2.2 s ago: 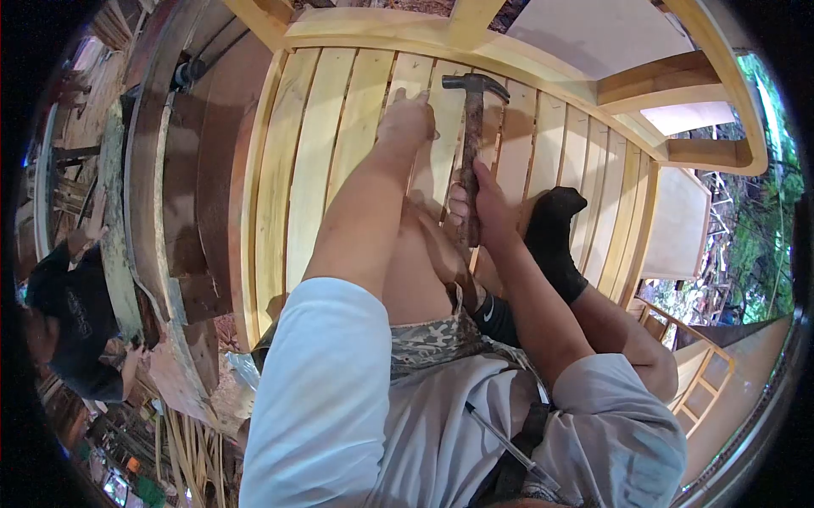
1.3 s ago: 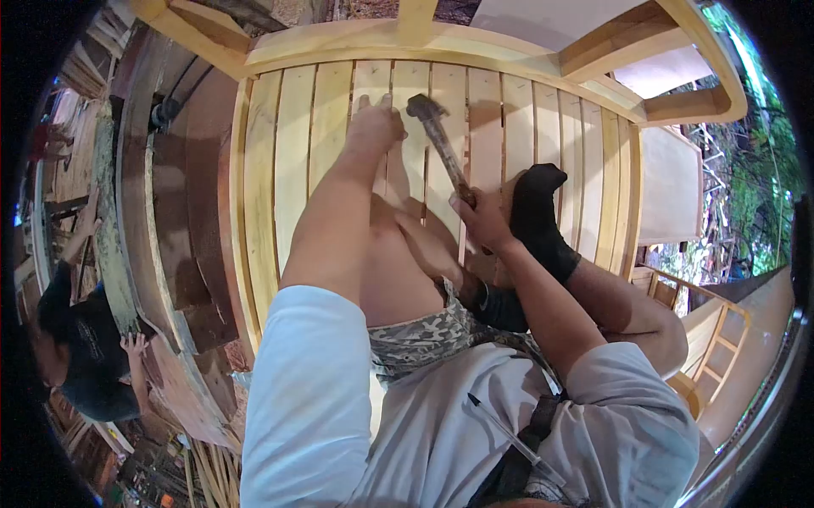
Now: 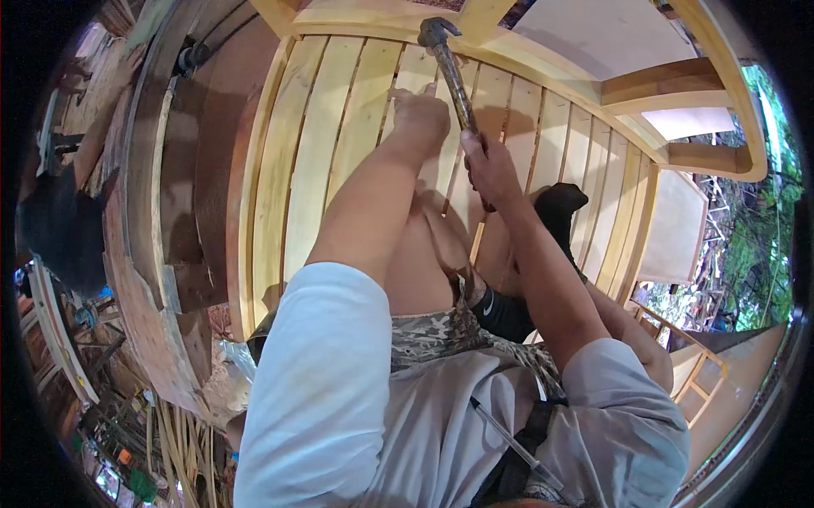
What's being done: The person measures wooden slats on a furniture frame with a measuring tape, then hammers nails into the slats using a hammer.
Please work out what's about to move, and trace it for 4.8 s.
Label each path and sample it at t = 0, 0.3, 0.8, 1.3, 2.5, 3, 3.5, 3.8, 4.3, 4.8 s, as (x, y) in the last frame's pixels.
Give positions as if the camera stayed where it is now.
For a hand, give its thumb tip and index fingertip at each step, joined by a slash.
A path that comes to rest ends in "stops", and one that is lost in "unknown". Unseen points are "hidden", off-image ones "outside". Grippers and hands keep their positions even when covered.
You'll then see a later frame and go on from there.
claw hammer with wooden handle: (458, 102) (473, 95) (483, 89) (486, 144) (491, 161) (498, 170) (514, 152) (525, 134) (501, 116) (494, 115)
left hand: (430, 128)/(431, 116) (431, 126)/(432, 115) (435, 116)/(435, 111) (435, 130)/(437, 123) (463, 135)/(448, 122) stops
right hand: (464, 134)/(470, 157) (470, 128)/(473, 151) (473, 136)/(470, 147) (484, 186)/(484, 196) (477, 195)/(481, 209) (502, 185)/(482, 203) (496, 189)/(497, 192) (519, 165)/(514, 175) (501, 151)/(501, 161) (491, 149)/(495, 157)

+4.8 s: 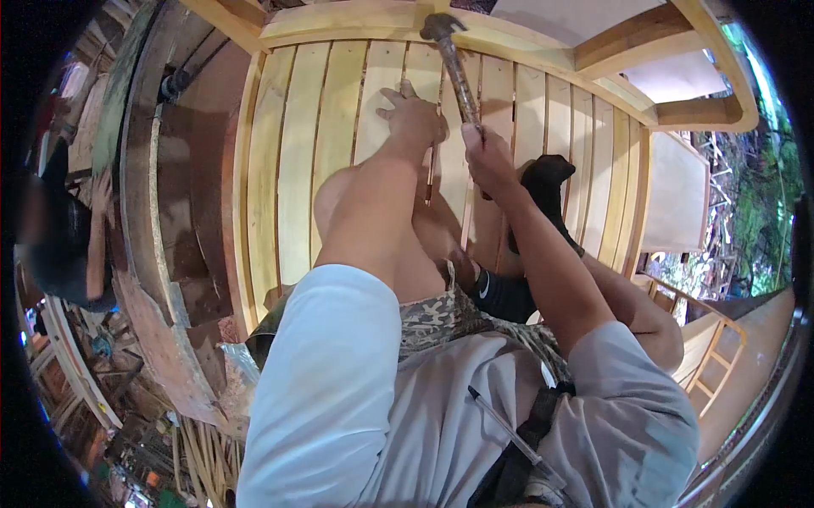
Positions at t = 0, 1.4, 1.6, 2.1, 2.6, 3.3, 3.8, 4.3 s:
claw hammer with wooden handle: (463, 95) (475, 162) (478, 169) (479, 185) (478, 180) (579, 151) (596, 307) (590, 377)
left hand: (434, 121)/(424, 108) (435, 144)/(426, 124) (433, 155)/(426, 133) (428, 191)/(419, 172) (420, 122)/(407, 114) (307, 152)/(302, 157) (167, 236)/(177, 235) (220, 384)/(228, 386)
right hand: (465, 129)/(471, 136) (470, 213)/(483, 212) (469, 219)/(479, 217) (475, 236)/(484, 231) (473, 224)/(480, 221) (610, 187)/(608, 174) (646, 318)/(649, 315) (586, 375)/(589, 372)

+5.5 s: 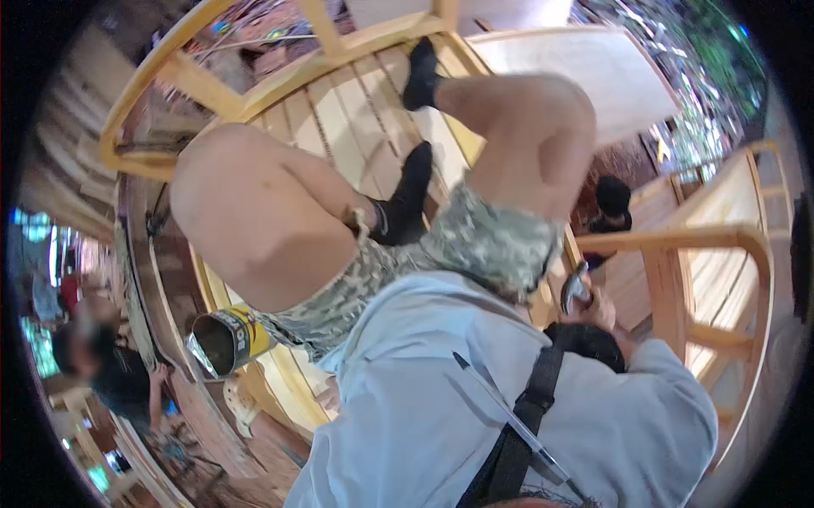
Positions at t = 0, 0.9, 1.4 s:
left hand: (323, 338)/(325, 346) (330, 354)/(331, 363) (335, 363)/(335, 373)

